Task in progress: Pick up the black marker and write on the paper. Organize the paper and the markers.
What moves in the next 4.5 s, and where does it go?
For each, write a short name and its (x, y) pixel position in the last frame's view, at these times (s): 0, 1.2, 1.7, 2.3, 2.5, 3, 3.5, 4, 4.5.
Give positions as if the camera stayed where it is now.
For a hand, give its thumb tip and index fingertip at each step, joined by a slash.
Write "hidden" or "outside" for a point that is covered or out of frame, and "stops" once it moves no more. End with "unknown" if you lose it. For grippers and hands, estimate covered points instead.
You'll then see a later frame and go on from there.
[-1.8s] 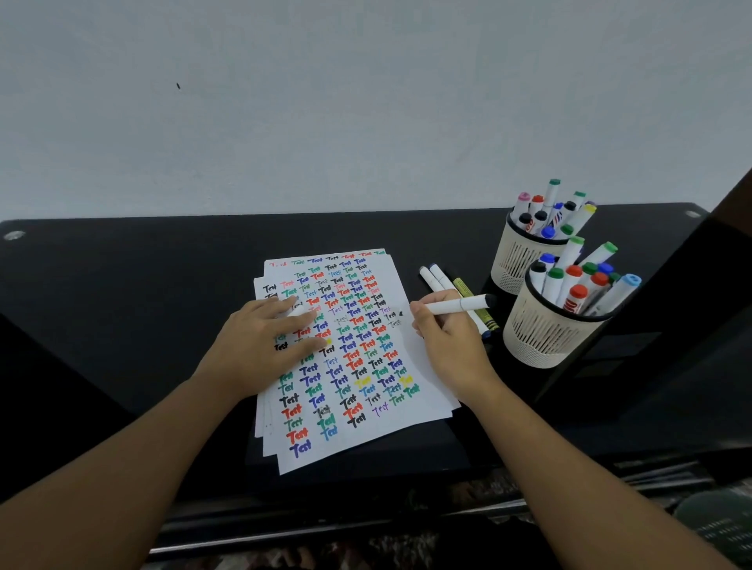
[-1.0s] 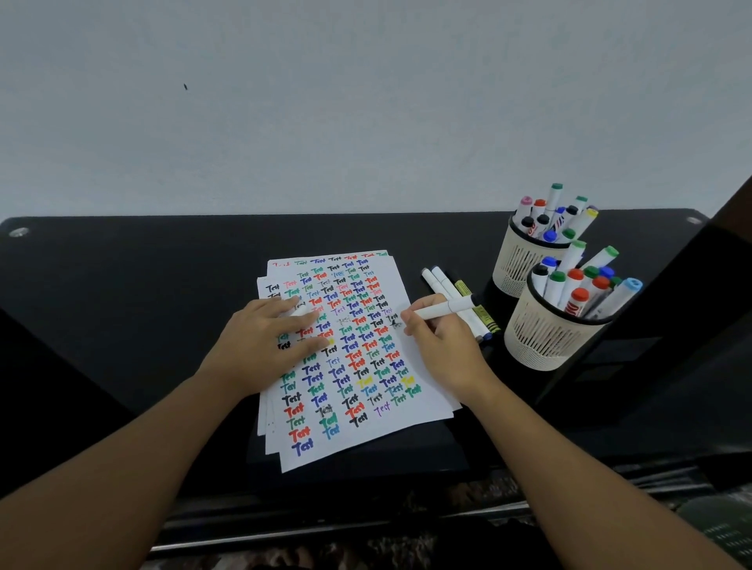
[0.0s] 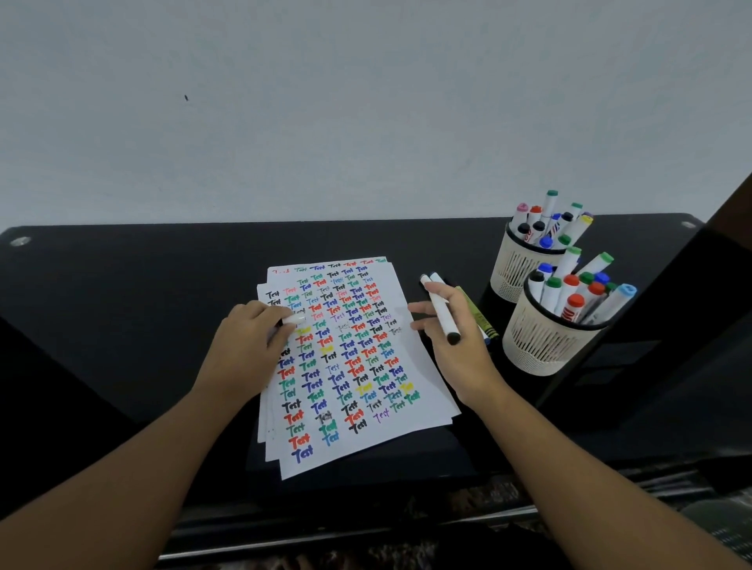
white marker with black end: (442, 311) (361, 293) (335, 309) (327, 319) (321, 308) (411, 258) (412, 276) (413, 291) hidden
left hand: (290, 323)/(288, 308) (288, 318)/(289, 300) (292, 323)/(295, 305) (297, 329)/(298, 315) (302, 330)/(288, 283) (310, 335)/(293, 310) (312, 335)/(295, 312) (312, 335)/(295, 311) (296, 315)/(261, 300)
right hand: (429, 320)/(423, 289) (364, 291)/(350, 281) (340, 309)/(327, 298) (329, 324)/(323, 302) (333, 315)/(318, 287) (415, 267)/(399, 231) (415, 285)/(400, 252) (420, 311)/(408, 281) (388, 304)/(385, 281)

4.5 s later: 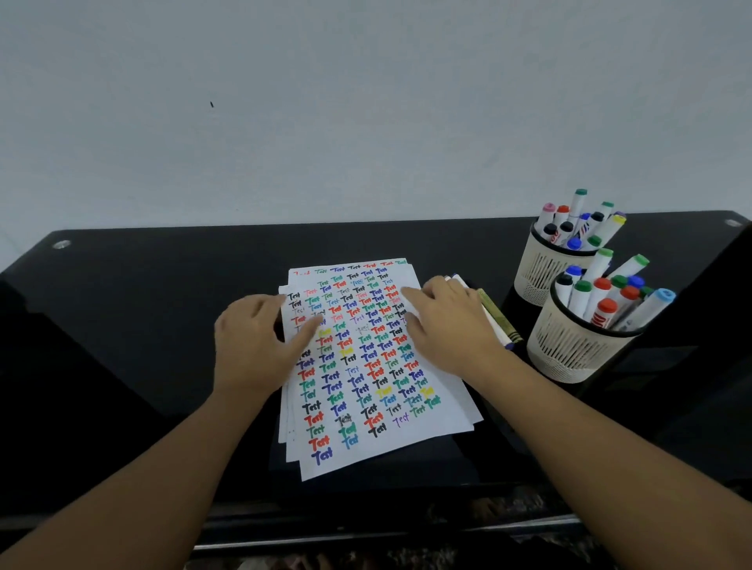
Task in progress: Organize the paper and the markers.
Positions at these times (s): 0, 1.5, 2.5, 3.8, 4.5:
white marker with black end: hidden hidden hidden (450, 321) (441, 299)
stack of paper with colorful writing: (367, 364) (347, 324) (315, 236) (324, 334) (329, 332)
bunch of white and olive markers: (492, 315) (492, 315) (492, 315) (492, 315) (464, 297)
left hand: (317, 317)/(283, 301) (316, 298)/(252, 291) (262, 247)/(280, 235) (269, 326)/(270, 306) (272, 339)/(269, 321)
right hand: (408, 306)/(405, 284) (380, 296)/(391, 272) (371, 247)/(399, 180) (379, 332)/(367, 318) (433, 300)/(465, 276)

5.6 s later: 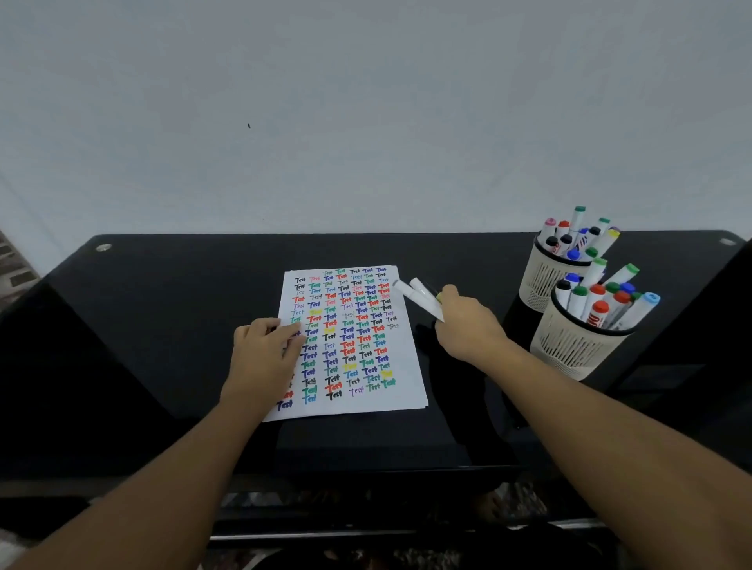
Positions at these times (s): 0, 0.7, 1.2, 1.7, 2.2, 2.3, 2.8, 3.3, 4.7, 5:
white marker with black end: (421, 301) (573, 353) outside outside outside outside hidden hidden hidden hidden
bunch of white and olive markers: (429, 299) (587, 370) outside outside outside outside hidden hidden hidden hidden
white pen holder with light blue marker: (580, 336) (580, 336) (580, 336) (580, 336) (580, 336) (580, 336) (577, 337) (508, 330) (382, 319) (321, 275)
left hand: (297, 336)/(294, 321) (490, 352)/(477, 313) outside outside outside/(740, 424) (715, 416)/(714, 425) (451, 329)/(447, 327) (330, 335)/(296, 306) (395, 327)/(370, 291) (341, 280)/(307, 251)
right hand: (443, 318)/(445, 306) (528, 363)/(538, 351) outside outside outside outside (547, 354)/(601, 318) (482, 345)/(524, 309) (375, 360)/(415, 305) (374, 358)/(419, 303)

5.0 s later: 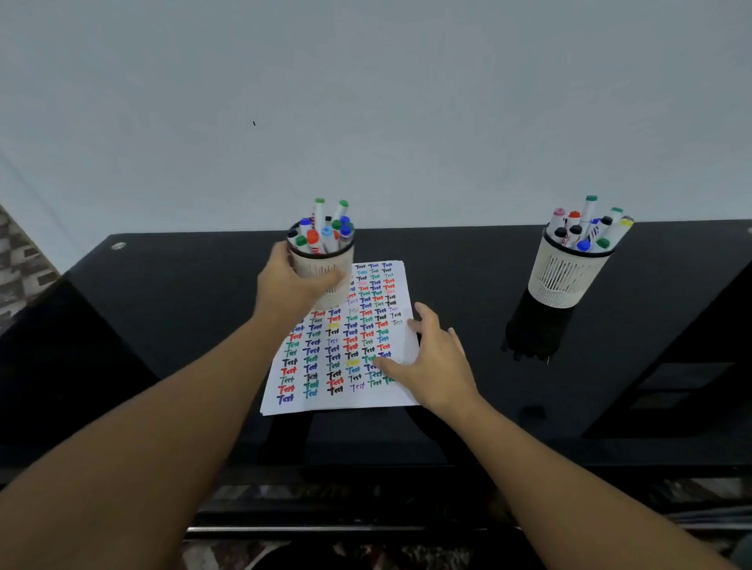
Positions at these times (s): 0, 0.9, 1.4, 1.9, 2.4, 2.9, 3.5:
white pen holder with light blue marker: (323, 269) (298, 256) stops
white pen holder with pink and yellow markers: (568, 268) (568, 268) (568, 268) (568, 268) (567, 265) (482, 261) (390, 258)
left hand: (342, 274)/(310, 246) (347, 353)/(315, 303) (348, 365)/(324, 322) stops
right hand: (376, 352)/(422, 297) (377, 351)/(397, 321) (379, 351)/(399, 320) (514, 301)/(569, 292) (535, 279)/(595, 268) (460, 280)/(504, 257) (374, 280)/(411, 250)

